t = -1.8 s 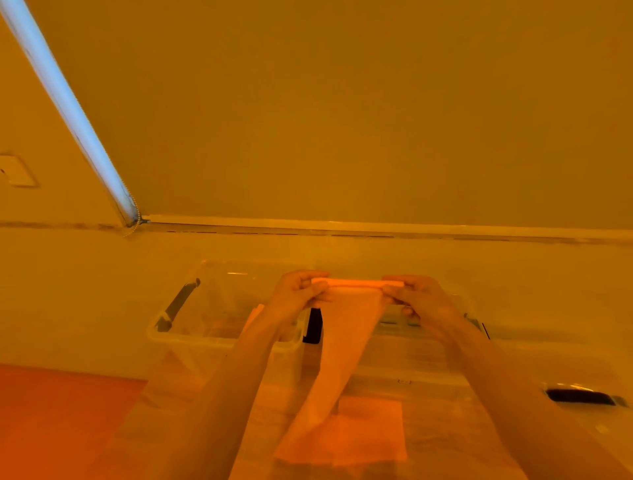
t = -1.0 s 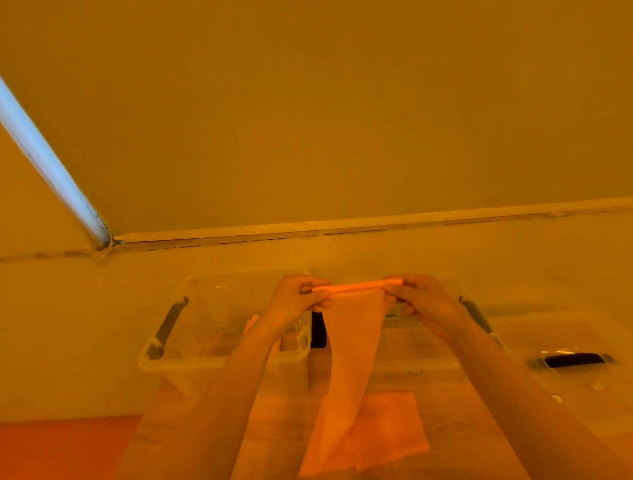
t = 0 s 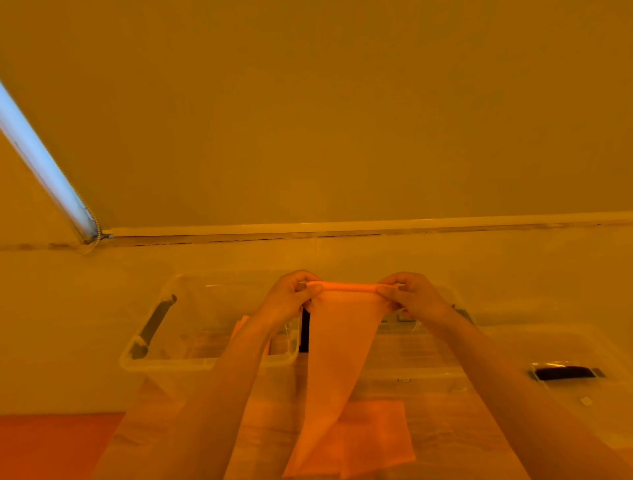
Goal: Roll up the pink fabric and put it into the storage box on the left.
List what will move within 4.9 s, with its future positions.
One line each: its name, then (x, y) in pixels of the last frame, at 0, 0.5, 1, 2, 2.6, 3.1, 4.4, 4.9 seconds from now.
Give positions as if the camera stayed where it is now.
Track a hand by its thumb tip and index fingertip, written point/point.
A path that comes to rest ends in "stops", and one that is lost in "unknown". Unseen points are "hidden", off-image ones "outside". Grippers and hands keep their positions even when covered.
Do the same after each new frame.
pink fabric strip: (337, 351) (335, 351) (338, 355) (337, 350) (331, 353) (328, 353) (323, 353) (329, 356)
left hand: (319, 284)/(323, 284) (313, 284)/(323, 277) (310, 286)/(319, 287) (303, 279)/(311, 280) (309, 286)/(313, 281) (309, 288)/(314, 282) (303, 290)/(312, 285) (305, 294)/(311, 292)
right hand: (378, 287)/(376, 286) (384, 288)/(381, 285) (383, 288)/(381, 290) (374, 288)/(367, 289) (369, 288)/(366, 284) (369, 295)/(364, 290) (363, 293)/(358, 289) (365, 298)/(360, 297)

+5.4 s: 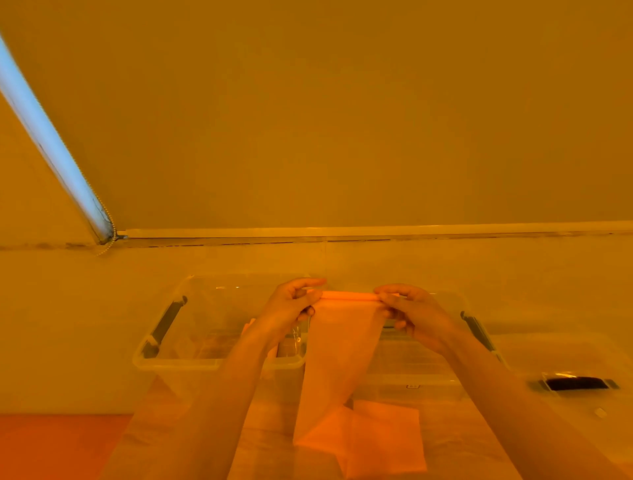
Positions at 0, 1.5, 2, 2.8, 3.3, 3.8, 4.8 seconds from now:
pink fabric strip: (340, 356) (343, 355) (348, 359) (346, 353) (350, 354) (353, 354) (362, 358)
left hand: (319, 293)/(325, 283) (319, 296)/(329, 285) (322, 298)/(329, 292) (319, 287)/(331, 278) (324, 292)/(334, 284) (324, 295)/(331, 284) (334, 296)/(339, 298)
right hand: (378, 297)/(374, 291) (383, 302)/(380, 298) (381, 299)/(378, 296) (383, 297)/(378, 289) (383, 297)/(377, 289) (382, 299)/(379, 285) (391, 305)/(385, 295)

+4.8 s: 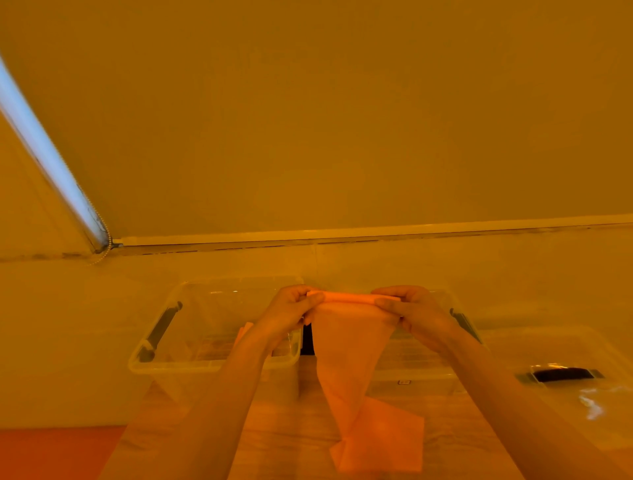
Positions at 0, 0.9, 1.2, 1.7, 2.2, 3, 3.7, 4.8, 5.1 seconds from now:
pink fabric strip: (349, 352) (351, 343) (362, 306) (368, 278) (368, 300) (358, 313) (360, 316) stops
left hand: (321, 294)/(327, 295) (323, 278)/(330, 268) (328, 240)/(333, 237) (327, 205)/(328, 212) (334, 236)/(344, 227) (335, 253)/(343, 242) (338, 254)/(343, 247) (342, 270)/(351, 254) (343, 258)/(350, 268)
right hand: (376, 300)/(370, 292) (377, 284)/(372, 279) (385, 249)/(377, 237) (387, 204)/(382, 200) (384, 234)/(375, 234) (379, 256)/(375, 250) (379, 261)/(374, 254) (381, 262)/(375, 262) (377, 268)/(373, 252)

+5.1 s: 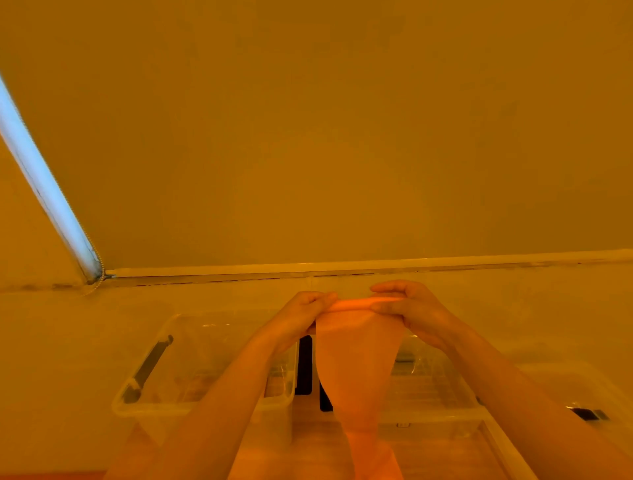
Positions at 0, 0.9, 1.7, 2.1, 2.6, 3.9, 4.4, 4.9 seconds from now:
pink fabric strip: (356, 362) (363, 361) (361, 361) (359, 360) (361, 356) (373, 288) (399, 204) (417, 253)
left hand: (339, 296)/(347, 306) (343, 297)/(350, 296) (342, 303)/(350, 303) (345, 313)/(352, 303) (347, 308)/(352, 293) (334, 230)/(337, 226) (341, 87)/(347, 95) (371, 179)/(367, 165)
right hand: (373, 306)/(369, 290) (373, 313)/(369, 301) (370, 314)/(369, 304) (371, 308)/(369, 295) (366, 301)/(367, 297) (366, 229)/(367, 222) (400, 76)/(410, 78) (423, 158)/(431, 163)

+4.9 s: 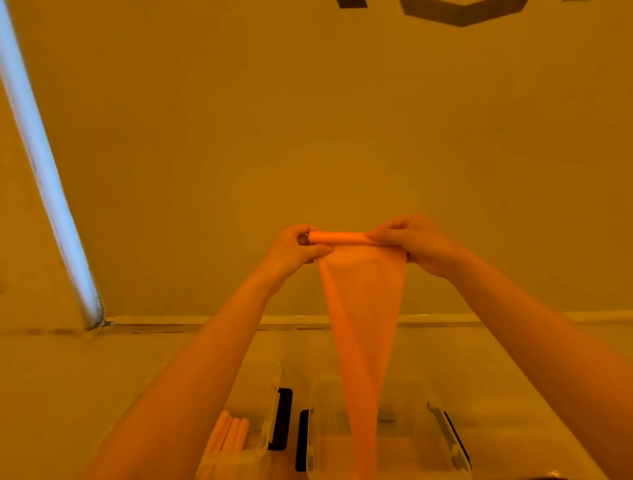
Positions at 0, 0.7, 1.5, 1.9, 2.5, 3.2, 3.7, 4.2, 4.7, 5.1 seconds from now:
pink fabric strip: (364, 312) (358, 353) (341, 383) (325, 401) (306, 429) (313, 428) (317, 425) (323, 415) (326, 394) (331, 340)
left hand: (330, 250)/(325, 240) (323, 286)/(325, 267) (327, 305)/(336, 294) (314, 322)/(317, 320) (299, 344)/(306, 345) (305, 348)/(309, 343) (310, 350)/(313, 345) (313, 337)/(315, 338) (311, 313)/(313, 303) (312, 250)/(313, 255)
right hand: (367, 237)/(371, 242) (367, 273)/(368, 273) (352, 300)/(352, 303) (332, 322)/(335, 317) (317, 345)/(316, 352) (327, 352)/(324, 343) (331, 349)/(330, 340) (336, 335)/(333, 334) (342, 317)/(338, 307) (346, 257)/(343, 241)

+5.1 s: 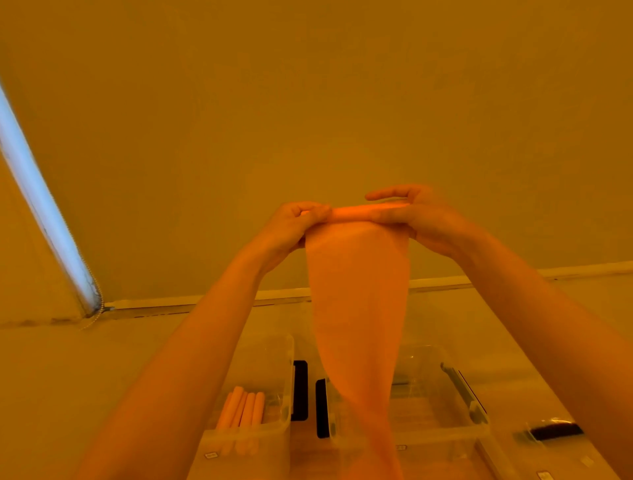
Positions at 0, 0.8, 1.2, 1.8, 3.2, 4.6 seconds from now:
pink fabric strip: (359, 307) (358, 283) (362, 310) (356, 317) (360, 326) (357, 331)
left hand: (331, 212)/(332, 218) (328, 177)/(335, 178) (333, 210)/(335, 209) (325, 213)/(329, 212) (332, 237)/(334, 221) (332, 242)/(336, 226)
right hand: (370, 217)/(366, 200) (374, 177)/(374, 176) (375, 210)/(370, 205) (367, 223)/(359, 205) (367, 222)/(364, 229) (360, 237)/(361, 231)

